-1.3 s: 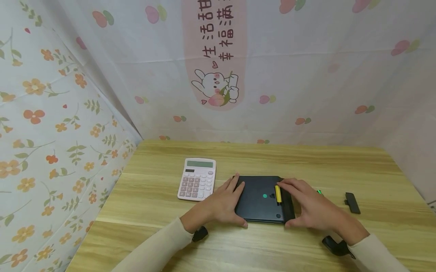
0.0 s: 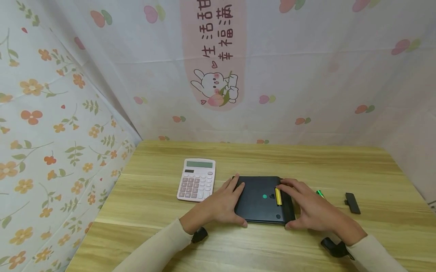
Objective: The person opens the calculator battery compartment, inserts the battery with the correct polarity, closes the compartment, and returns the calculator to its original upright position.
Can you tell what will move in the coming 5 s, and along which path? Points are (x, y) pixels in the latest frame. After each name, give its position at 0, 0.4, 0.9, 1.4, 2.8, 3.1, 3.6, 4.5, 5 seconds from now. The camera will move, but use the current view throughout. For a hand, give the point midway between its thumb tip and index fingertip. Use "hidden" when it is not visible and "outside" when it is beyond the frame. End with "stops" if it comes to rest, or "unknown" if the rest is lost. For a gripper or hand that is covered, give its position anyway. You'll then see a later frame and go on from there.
right hand: (282, 207) (282, 207) (282, 207) (282, 208) (301, 207) (315, 204) (343, 204) (351, 206) (344, 202)

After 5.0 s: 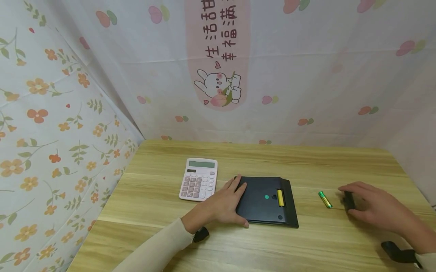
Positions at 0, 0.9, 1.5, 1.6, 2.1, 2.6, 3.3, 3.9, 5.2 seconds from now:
black battery cover: (349, 201) (316, 196) (290, 197) (288, 198) (285, 199) (283, 199) stops
right hand: (347, 204) (316, 200) (291, 201) (288, 202) (283, 204) stops

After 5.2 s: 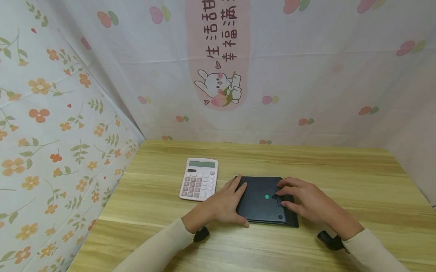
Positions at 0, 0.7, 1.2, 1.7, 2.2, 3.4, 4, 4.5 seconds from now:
right hand: (282, 201) (282, 203) (282, 203) (285, 196) (286, 189) (282, 183) stops

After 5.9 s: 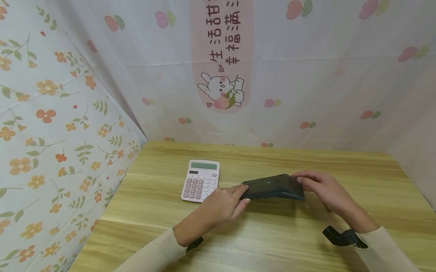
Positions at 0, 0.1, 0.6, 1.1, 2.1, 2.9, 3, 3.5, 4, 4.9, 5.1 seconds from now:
large black calculator: (272, 188) (273, 187) (270, 180) (268, 183) (268, 199) stops
left hand: (251, 194) (250, 193) (246, 191) (249, 192) (250, 207) (251, 210) (252, 212) (254, 217) stops
right hand: (298, 178) (299, 176) (304, 170) (305, 169) (296, 175) (291, 174) stops

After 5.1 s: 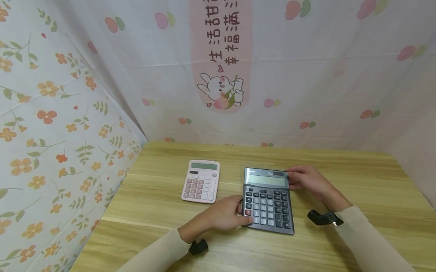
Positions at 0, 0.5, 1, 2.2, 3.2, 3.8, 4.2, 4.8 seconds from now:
large black calculator: (268, 200) (268, 200) (268, 200) (267, 200) (271, 199) (278, 197) (282, 196) (288, 194)
left hand: (253, 216) (251, 215) (251, 215) (249, 216) (253, 217) (261, 213) (266, 212) (273, 211)
right hand: (289, 173) (291, 175) (292, 185) (293, 201) (296, 202) (303, 202) (308, 202) (315, 204)

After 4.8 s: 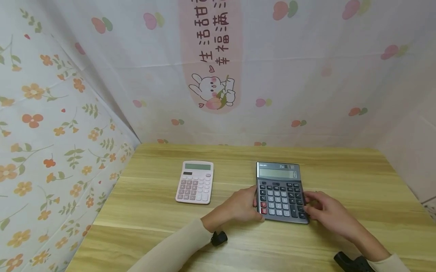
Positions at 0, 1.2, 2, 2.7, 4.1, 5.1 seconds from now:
left hand: (267, 209) (274, 207) (267, 204) (243, 198) (190, 188) (192, 192)
right hand: (307, 200) (315, 200) (315, 196) (283, 187) (228, 169) (214, 165)

